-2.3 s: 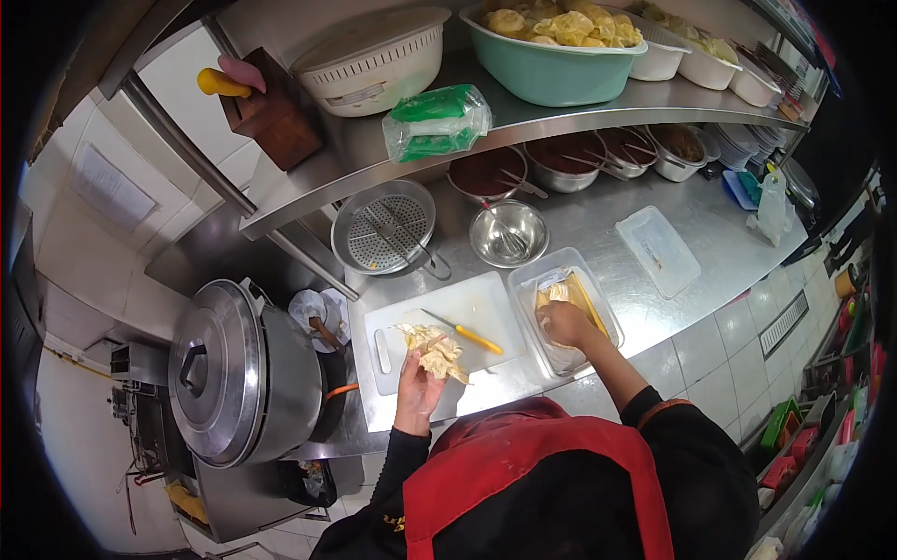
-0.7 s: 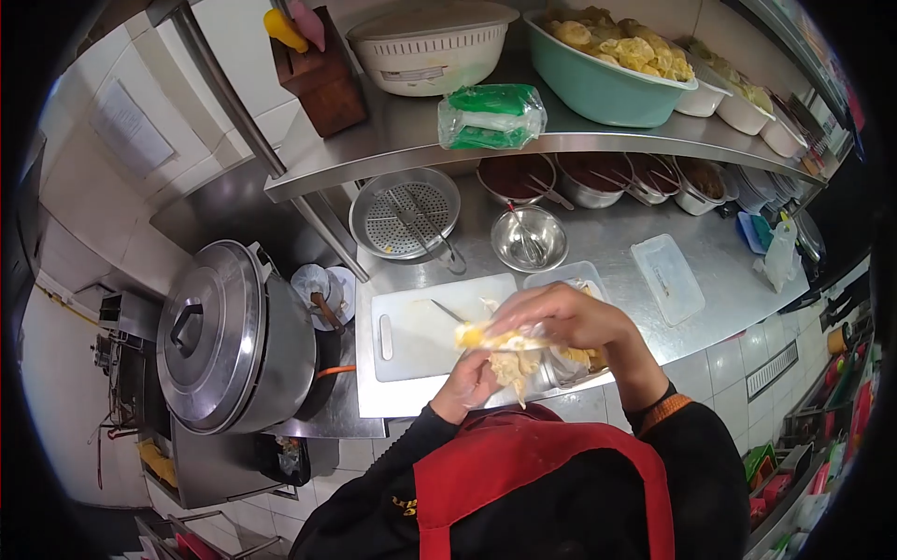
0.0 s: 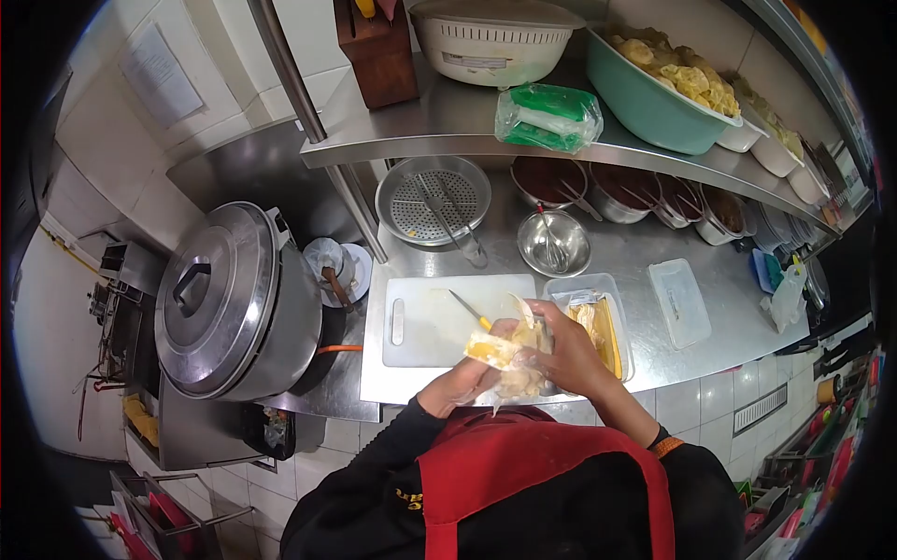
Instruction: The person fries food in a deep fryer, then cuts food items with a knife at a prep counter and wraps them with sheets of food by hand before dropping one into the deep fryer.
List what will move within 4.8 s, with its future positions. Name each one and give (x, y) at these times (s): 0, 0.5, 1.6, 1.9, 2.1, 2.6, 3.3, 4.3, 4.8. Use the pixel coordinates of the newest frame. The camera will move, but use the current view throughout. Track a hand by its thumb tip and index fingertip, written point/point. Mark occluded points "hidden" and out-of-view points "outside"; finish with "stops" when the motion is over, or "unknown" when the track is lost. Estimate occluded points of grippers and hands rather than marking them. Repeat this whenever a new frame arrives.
pale yellow stuffed food piece with slits: (521, 367) (532, 370) (503, 347) (506, 353) (511, 346) (509, 355) (505, 349) (504, 355) (500, 348)
thin yellow food sheet strip: (493, 350) (500, 357) (500, 331) (494, 337) (492, 334) (478, 335) (475, 337) (471, 334) (464, 330)
left hand: (505, 347)/(523, 325) (518, 365)/(531, 343) (483, 327)/(501, 316) (492, 337)/(509, 327) (491, 342)/(503, 320) (498, 346)/(506, 317) (494, 346)/(493, 317) (493, 346)/(499, 318) (482, 333)/(494, 315)
right hand: (517, 357)/(530, 303) (523, 356)/(540, 304) (552, 346)/(544, 335) (563, 360)/(542, 355) (560, 363)/(545, 348) (531, 366)/(520, 349) (529, 365)/(537, 346) (534, 366)/(516, 348) (527, 359)/(509, 341)

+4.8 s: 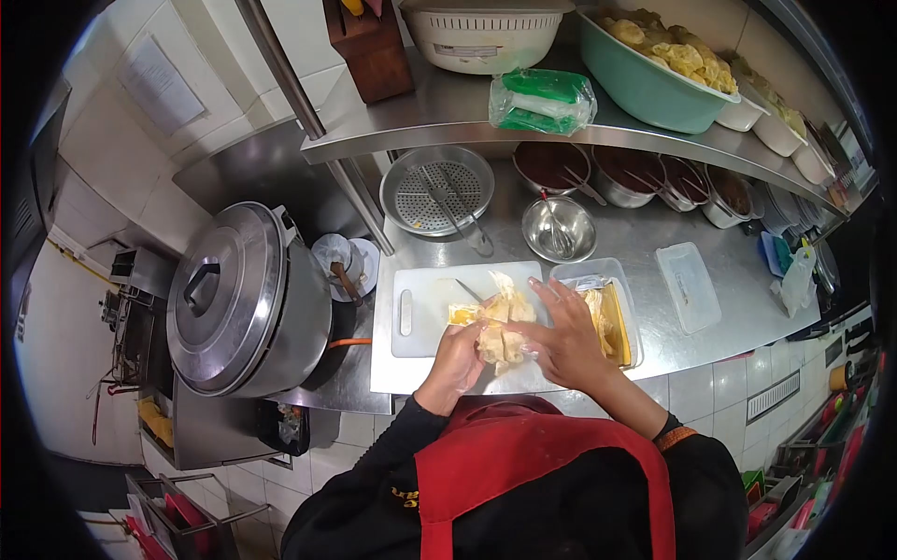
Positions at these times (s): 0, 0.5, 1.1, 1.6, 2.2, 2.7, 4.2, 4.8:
pale yellow stuffed food piece with slits: (503, 333) (505, 337) (506, 334) (505, 335) (498, 309) (495, 311) (369, 410) (304, 511)
thin yellow food sheet strip: (467, 316) (464, 320) (460, 319) (462, 322) (457, 317) (453, 320) (337, 408) (294, 526)
left hand: (485, 319)/(497, 300) (497, 330)/(499, 302) (493, 330)/(494, 299) (493, 326)/(491, 297) (491, 314)/(488, 291) (483, 319)/(480, 297) (362, 409)/(363, 385) (304, 522)/(295, 503)
right hand: (531, 344)/(512, 325) (523, 336)/(518, 325) (528, 328)/(518, 317) (524, 321)/(516, 309) (517, 331)/(520, 309) (513, 339)/(516, 297) (393, 423)/(327, 401) (307, 504)/(295, 493)

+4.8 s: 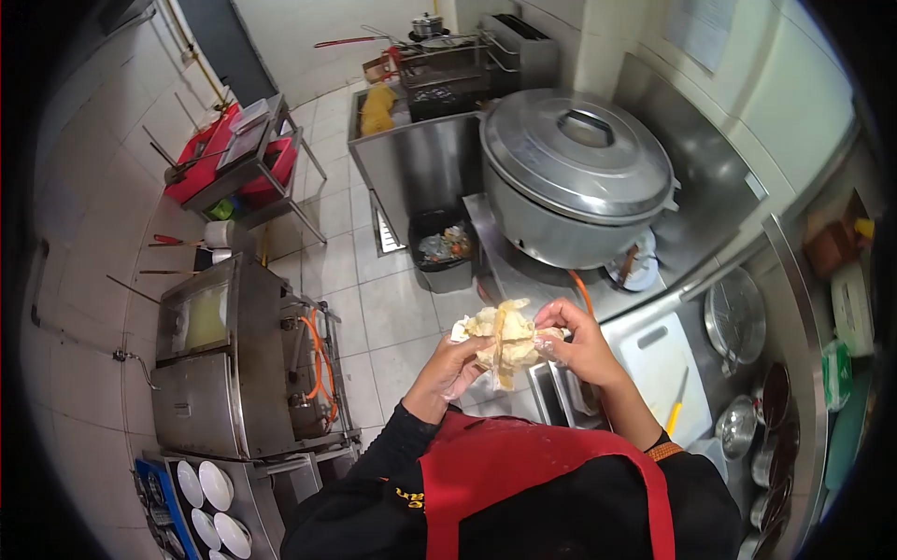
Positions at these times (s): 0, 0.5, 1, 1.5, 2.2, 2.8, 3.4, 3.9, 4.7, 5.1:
pale yellow stuffed food piece with slits: (509, 337) (330, 247) (323, 161) (357, 105) (376, 86) (375, 85) (380, 82) (424, 99) hidden hidden
thin yellow food sheet strip: (475, 329) (306, 248) (308, 174) (343, 112) (370, 84) (368, 85) (374, 90) (416, 102) hidden hidden
left hand: (491, 340)/(497, 319) (325, 252)/(328, 235) (326, 172)/(317, 160) (357, 109)/(352, 101) (372, 86)/(377, 89) (375, 90)/(378, 91) (371, 93)/(371, 95) (339, 99)/(341, 100) (313, 107)/(317, 109) (340, 97)/(345, 93)
right hand: (535, 343)/(540, 324) (349, 244)/(348, 239) (336, 154)/(335, 149) (366, 101)/(369, 100) (371, 91)/(378, 75) (367, 85)/(375, 71) (382, 83)/(383, 76) (425, 101)/(424, 94) (426, 87)/(427, 86) (415, 136)/(418, 138)

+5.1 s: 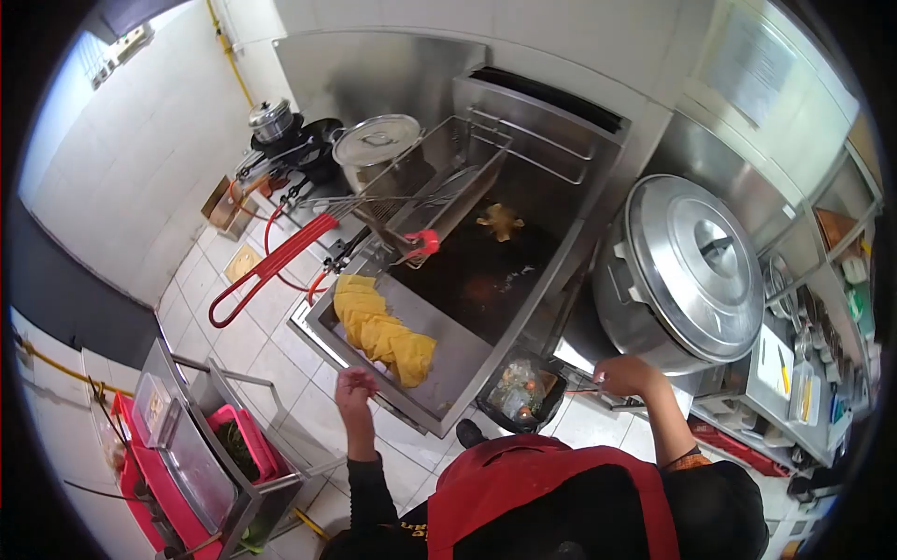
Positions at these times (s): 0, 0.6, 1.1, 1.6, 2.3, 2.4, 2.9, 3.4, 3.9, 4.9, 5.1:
round pale yellow stuffed food piece: hidden hidden hidden hidden (871, 292) (869, 290) hidden (805, 350) (797, 346) (811, 359) (811, 361)
yellow-handled knife: (783, 371) (783, 371) (783, 371) (783, 371) (783, 371) (783, 371) (783, 371) (791, 363) (803, 374) stops
left hand: (362, 386)/(362, 372) (682, 423)/(685, 419) (775, 415)/(776, 409) (838, 342)/(836, 341) (870, 297)/(871, 288) (870, 293)/(870, 283) unknown
right hand: (604, 386)/(597, 380) (724, 478)/(726, 468) (734, 519)/(733, 514) (804, 437)/(804, 432) (832, 402)/(832, 394) (832, 402)/(831, 394) (827, 397)/(825, 389) (793, 381)/(793, 370) (784, 390)/(784, 384) (823, 363)/(822, 359) (822, 364)/(821, 361)

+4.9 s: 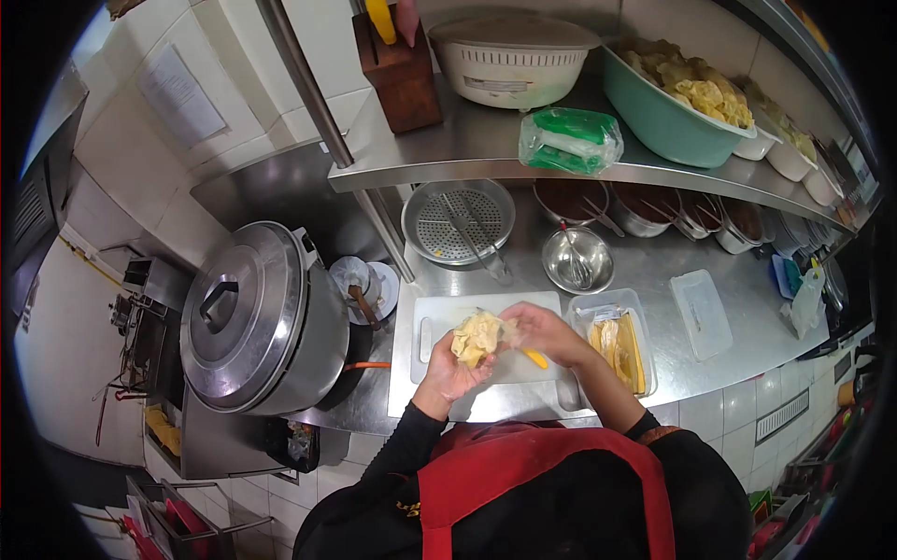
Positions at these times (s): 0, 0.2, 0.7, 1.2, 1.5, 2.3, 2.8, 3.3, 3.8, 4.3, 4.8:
round pale yellow stuffed food piece: (476, 337) (494, 335) (512, 341) (502, 328) (504, 330) (488, 348) (495, 352) (503, 364) (498, 361) (487, 351) (485, 350)
small yellow food scrap: hidden hidden hidden hidden hidden (545, 335) (527, 341) (533, 338) (537, 335) (526, 348) (521, 353)
left hand: (458, 327)/(491, 323) (475, 327)/(503, 322) (486, 329)/(511, 326) (484, 337)/(482, 313) (495, 355)/(495, 315) (487, 377)/(501, 332) (496, 379)/(496, 329) (504, 394)/(506, 339) (492, 395)/(506, 345) (468, 370)/(502, 340) (462, 362)/(498, 339)
right hand: (511, 336)/(507, 327) (527, 332)/(524, 325) (530, 325)/(527, 319) (528, 334)/(525, 323) (532, 336)/(533, 324) (552, 329)/(553, 322) (521, 357)/(522, 340) (524, 354)/(525, 340) (526, 350)/(531, 334) (515, 361)/(511, 341) (521, 359)/(521, 344)

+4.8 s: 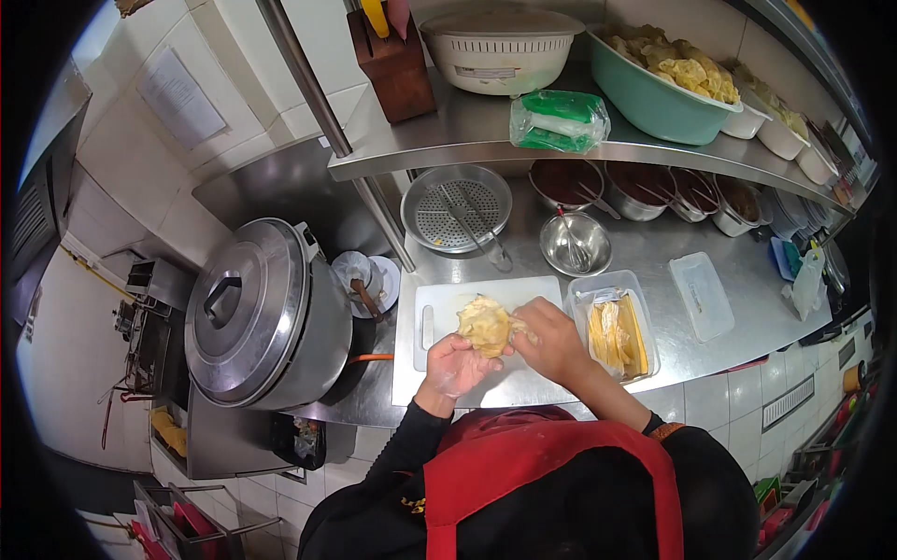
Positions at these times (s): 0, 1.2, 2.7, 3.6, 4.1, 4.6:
round pale yellow stuffed food piece: (485, 326) (490, 321) (502, 319) (489, 305) (468, 311) hidden
small yellow food scrap: (520, 328) (533, 310) (549, 317) (537, 315) hidden hidden
left hand: (463, 340)/(497, 316) (479, 338)/(500, 313) (506, 336)/(496, 298) (498, 321)/(479, 290) (486, 321)/(458, 298) unknown
right hand: (520, 334)/(519, 319) (523, 322)/(525, 309) (530, 321)/(536, 313) (537, 312)/(540, 301) (675, 34)/(670, 31) (692, 42)/(688, 31)

